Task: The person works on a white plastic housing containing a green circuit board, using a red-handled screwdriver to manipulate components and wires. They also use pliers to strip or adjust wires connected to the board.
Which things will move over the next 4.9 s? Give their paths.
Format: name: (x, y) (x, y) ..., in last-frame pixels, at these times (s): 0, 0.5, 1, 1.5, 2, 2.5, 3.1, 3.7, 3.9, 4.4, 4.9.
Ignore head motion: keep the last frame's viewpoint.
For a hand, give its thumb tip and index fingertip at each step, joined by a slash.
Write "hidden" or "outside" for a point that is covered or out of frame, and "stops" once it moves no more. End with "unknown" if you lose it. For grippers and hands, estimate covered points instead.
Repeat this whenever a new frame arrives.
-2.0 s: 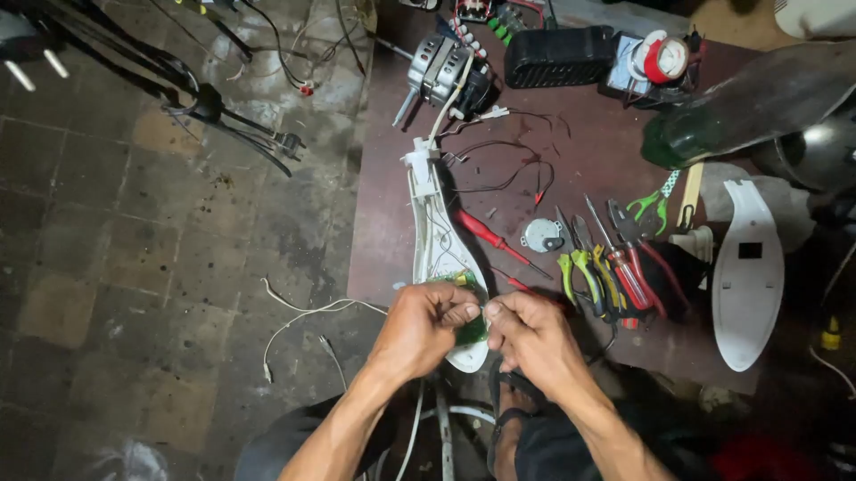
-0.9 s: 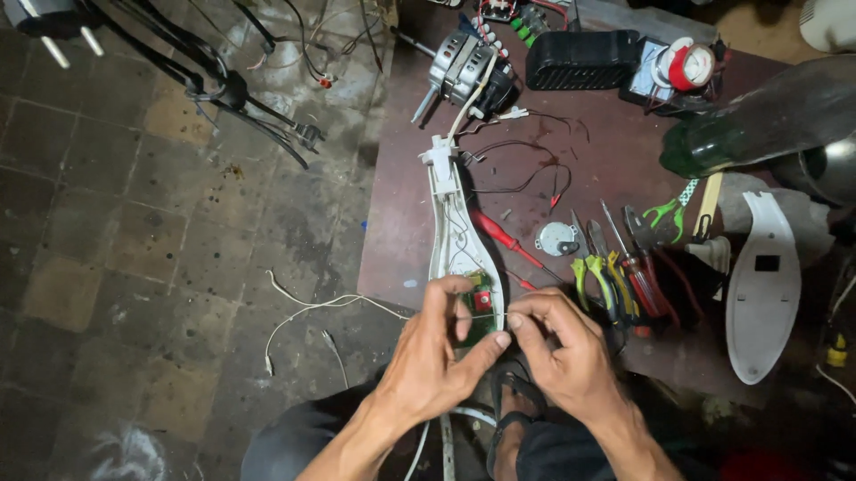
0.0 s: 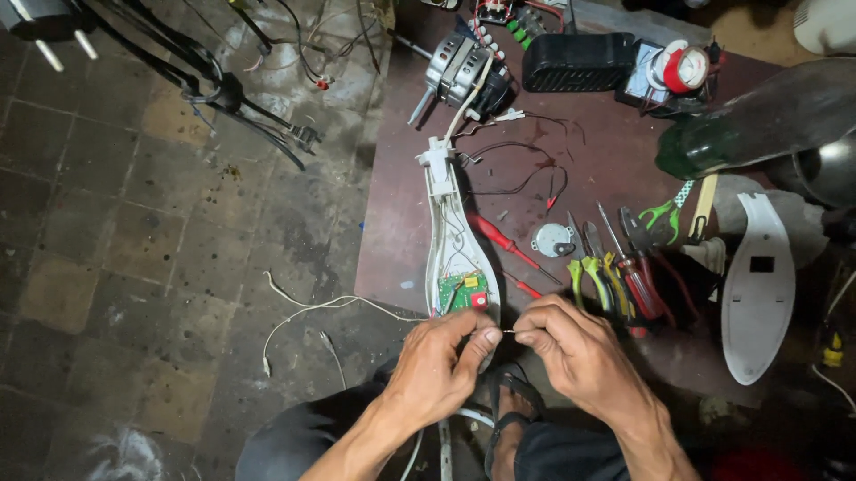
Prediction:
thin black wire: (503, 331) (517, 339) (513, 334) (520, 336) (521, 338) (509, 334) (472, 342) stops
white power cord: (416, 452) (416, 452) (416, 452) (416, 452) (416, 452) (416, 452) (416, 452) (416, 452) (416, 452) (380, 382) (387, 372)
left hand: (494, 331)/(493, 342) (513, 340)/(516, 346) (505, 326)/(512, 349) (517, 335)/(519, 341) (515, 339)/(520, 345) (515, 339)/(514, 330) (465, 270)/(426, 261) (451, 264)/(429, 252) (452, 263)/(429, 254) (426, 296)/(432, 274) (467, 294)/(427, 288)
right hand: (525, 330)/(524, 334) (530, 323)/(558, 348) (529, 334)/(527, 330) (532, 324)/(544, 332) (527, 318)/(566, 346) (523, 329)/(526, 329) (502, 323)/(512, 311) (493, 326)/(504, 315) (491, 328)/(503, 319) stops

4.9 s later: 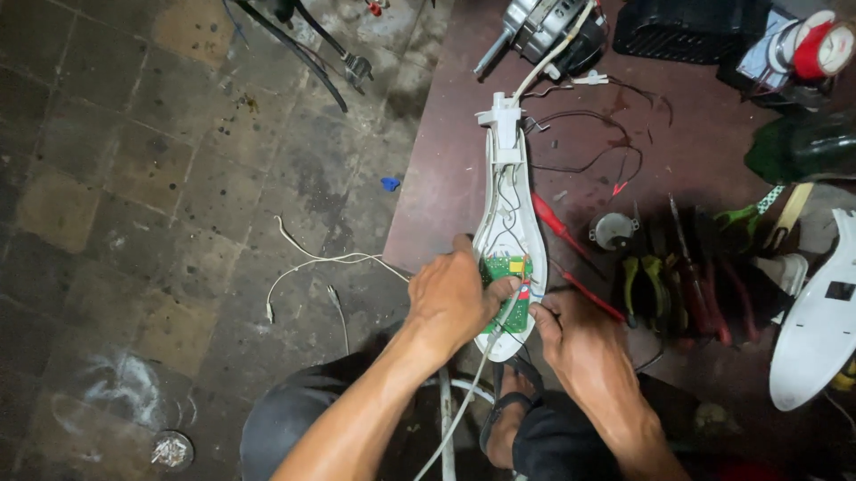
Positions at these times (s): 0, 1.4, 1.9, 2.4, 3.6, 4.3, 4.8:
white power cord: (472, 387) (479, 371) (479, 371) (473, 371) (466, 377) stops
left hand: (516, 279)/(470, 266) (524, 277)/(465, 229) (523, 277)/(467, 230) (514, 277)/(471, 239) (482, 272)/(473, 218) (478, 275)/(483, 230) (483, 273)/(478, 223)
right hand: (534, 313)/(550, 313) (532, 319)/(551, 327) (527, 328)/(543, 322) (524, 332)/(546, 331) (526, 344)/(538, 356) (530, 346)/(546, 359) (523, 340)/(541, 342)

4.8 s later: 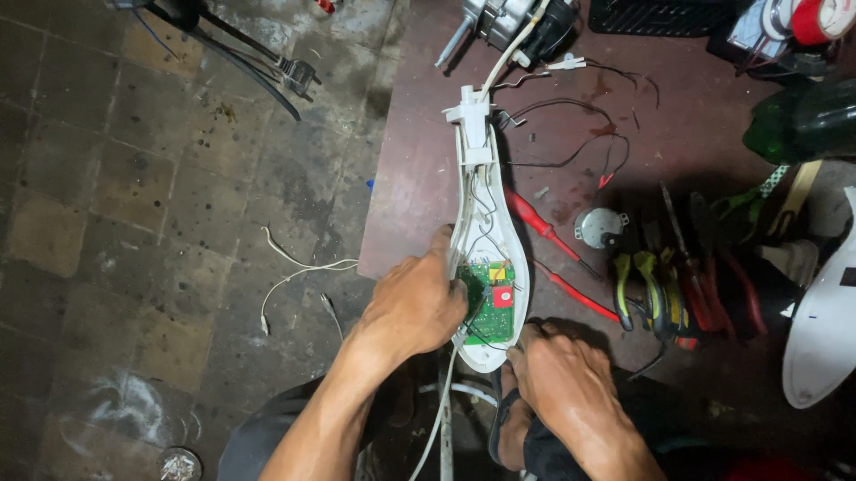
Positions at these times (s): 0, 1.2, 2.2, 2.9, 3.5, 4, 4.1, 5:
thin black wire: (490, 343) (470, 339) stops
left hand: (456, 287)/(451, 231) (425, 296)/(423, 233) (421, 295)/(424, 237) (422, 298)/(423, 236) (426, 297)/(424, 236) (433, 299)/(426, 235) (433, 300)/(426, 235) (426, 299)/(425, 237)
right hand: (511, 350)/(531, 350) (472, 367)/(490, 305) (474, 360)/(509, 304) (477, 356)/(510, 304) (483, 333)/(509, 286) stops

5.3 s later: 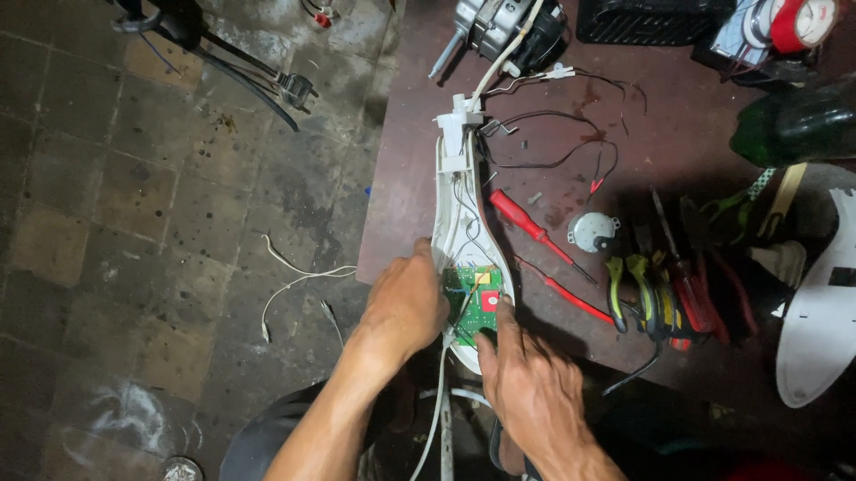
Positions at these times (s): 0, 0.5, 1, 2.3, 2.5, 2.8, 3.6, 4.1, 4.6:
right hand: (478, 340)/(505, 296) (477, 343)/(501, 302) (476, 345)/(499, 302) (475, 346)/(495, 319) (468, 354)/(491, 358) (480, 358)/(488, 367) (491, 365)/(499, 378) (488, 362)/(501, 374) (497, 371)/(500, 381)

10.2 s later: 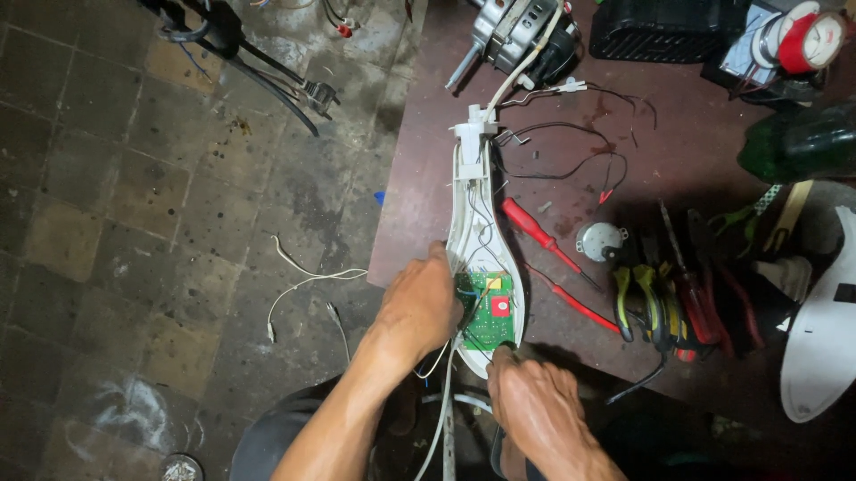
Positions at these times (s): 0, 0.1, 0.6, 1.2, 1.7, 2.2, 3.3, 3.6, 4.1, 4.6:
left hand: (438, 311)/(435, 244) (438, 308)/(435, 247) (434, 308)/(434, 244) (437, 310)/(436, 245) (436, 307)/(435, 246) (438, 308)/(433, 243) (437, 305)/(436, 245) (438, 306)/(444, 264) (466, 263)/(450, 229) (479, 248)/(474, 266)
right hand: (495, 367)/(507, 372) (495, 367)/(505, 369) (495, 367)/(506, 370) (499, 369)/(508, 376) (498, 368)/(508, 375) (503, 371)/(509, 376) (522, 326)/(532, 304) (521, 319)/(520, 304) (525, 313)/(522, 306) (529, 320)/(527, 308)

